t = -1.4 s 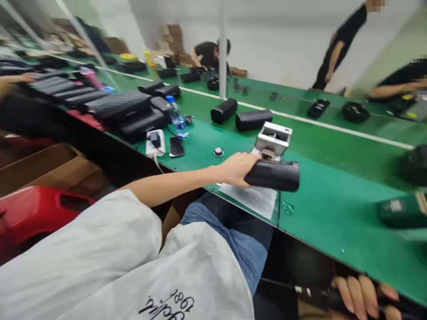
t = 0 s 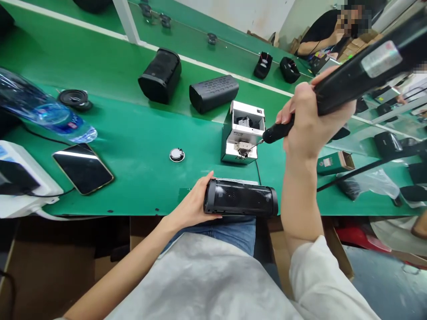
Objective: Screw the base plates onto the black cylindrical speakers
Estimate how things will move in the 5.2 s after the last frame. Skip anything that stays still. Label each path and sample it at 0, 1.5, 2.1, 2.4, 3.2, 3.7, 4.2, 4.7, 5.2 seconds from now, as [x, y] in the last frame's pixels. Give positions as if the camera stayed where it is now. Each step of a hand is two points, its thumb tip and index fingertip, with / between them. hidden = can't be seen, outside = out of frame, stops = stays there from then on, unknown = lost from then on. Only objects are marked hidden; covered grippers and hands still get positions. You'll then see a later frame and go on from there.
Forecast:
black electric screwdriver: [347, 82] hidden hidden [347, 120] [313, 125] [352, 114] [295, 149] [348, 141] [326, 89]
black cylindrical speaker: [240, 198] [221, 185] [242, 200] [242, 199] [242, 199] [242, 199] [230, 199] [243, 199] [241, 198]
left hand: [220, 216]/[214, 171] [227, 209]/[227, 184] [226, 224]/[222, 180] [222, 215]/[218, 176] [222, 216]/[219, 175] [220, 214]/[218, 177] [217, 206]/[213, 178] [220, 213]/[217, 177] [221, 215]/[218, 176]

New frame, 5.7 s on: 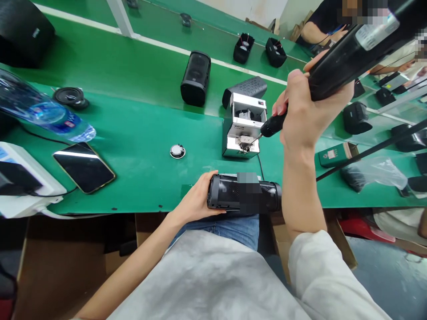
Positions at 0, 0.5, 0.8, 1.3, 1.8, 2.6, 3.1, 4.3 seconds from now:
black electric screwdriver: [337, 68] [350, 145] [336, 145] [312, 159] [339, 121] [350, 111] hidden outside
right hand: [300, 53]/[305, 72] [354, 107]/[376, 106] [310, 137]/[329, 130] [292, 151]/[314, 144] [337, 86]/[366, 81] [325, 90]/[348, 89] unknown

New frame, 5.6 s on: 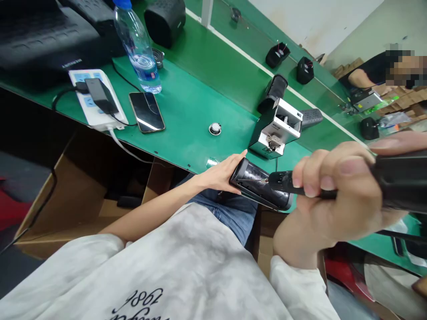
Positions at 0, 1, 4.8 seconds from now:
black electric screwdriver: [364, 182] [369, 148] [398, 110]
right hand: [346, 149]/[378, 152] [321, 147]/[360, 130] [381, 91]/[396, 99]

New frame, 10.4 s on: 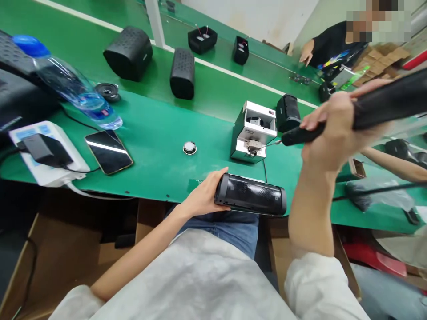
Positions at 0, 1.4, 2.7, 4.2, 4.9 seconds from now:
black electric screwdriver: [357, 114] [423, 250] hidden [286, 198] outside
black cylindrical speaker: [250, 195] [247, 194] [205, 133] [276, 103] [276, 103]
black cylindrical speaker: [182, 73] [182, 73] [182, 73] [194, 76] [254, 184]
left hand: [228, 208]/[228, 167] [228, 205]/[225, 166] [187, 161]/[159, 122] [204, 63]/[201, 79] [224, 191]/[248, 173]
right hand: [342, 93]/[358, 96] [359, 213]/[395, 224] unknown

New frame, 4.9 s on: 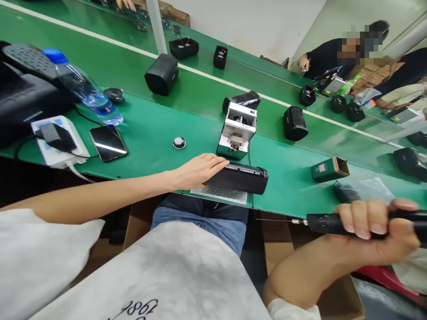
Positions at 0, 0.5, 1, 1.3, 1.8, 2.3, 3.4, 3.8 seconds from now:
black electric screwdriver: [367, 224] [314, 111] [274, 176] [259, 201] [224, 210] [213, 211] [213, 204] [210, 201]
black cylindrical speaker: [235, 177] [232, 187] [222, 173] [222, 178] stops
left hand: [208, 183]/[229, 165] [209, 200]/[217, 170] [200, 178]/[201, 159] [203, 181]/[202, 163] [203, 183]/[203, 163] [203, 183]/[203, 163] [202, 188]/[203, 164] [203, 183]/[203, 163]
right hand: [389, 221]/[400, 206] [298, 96]/[308, 91] unknown

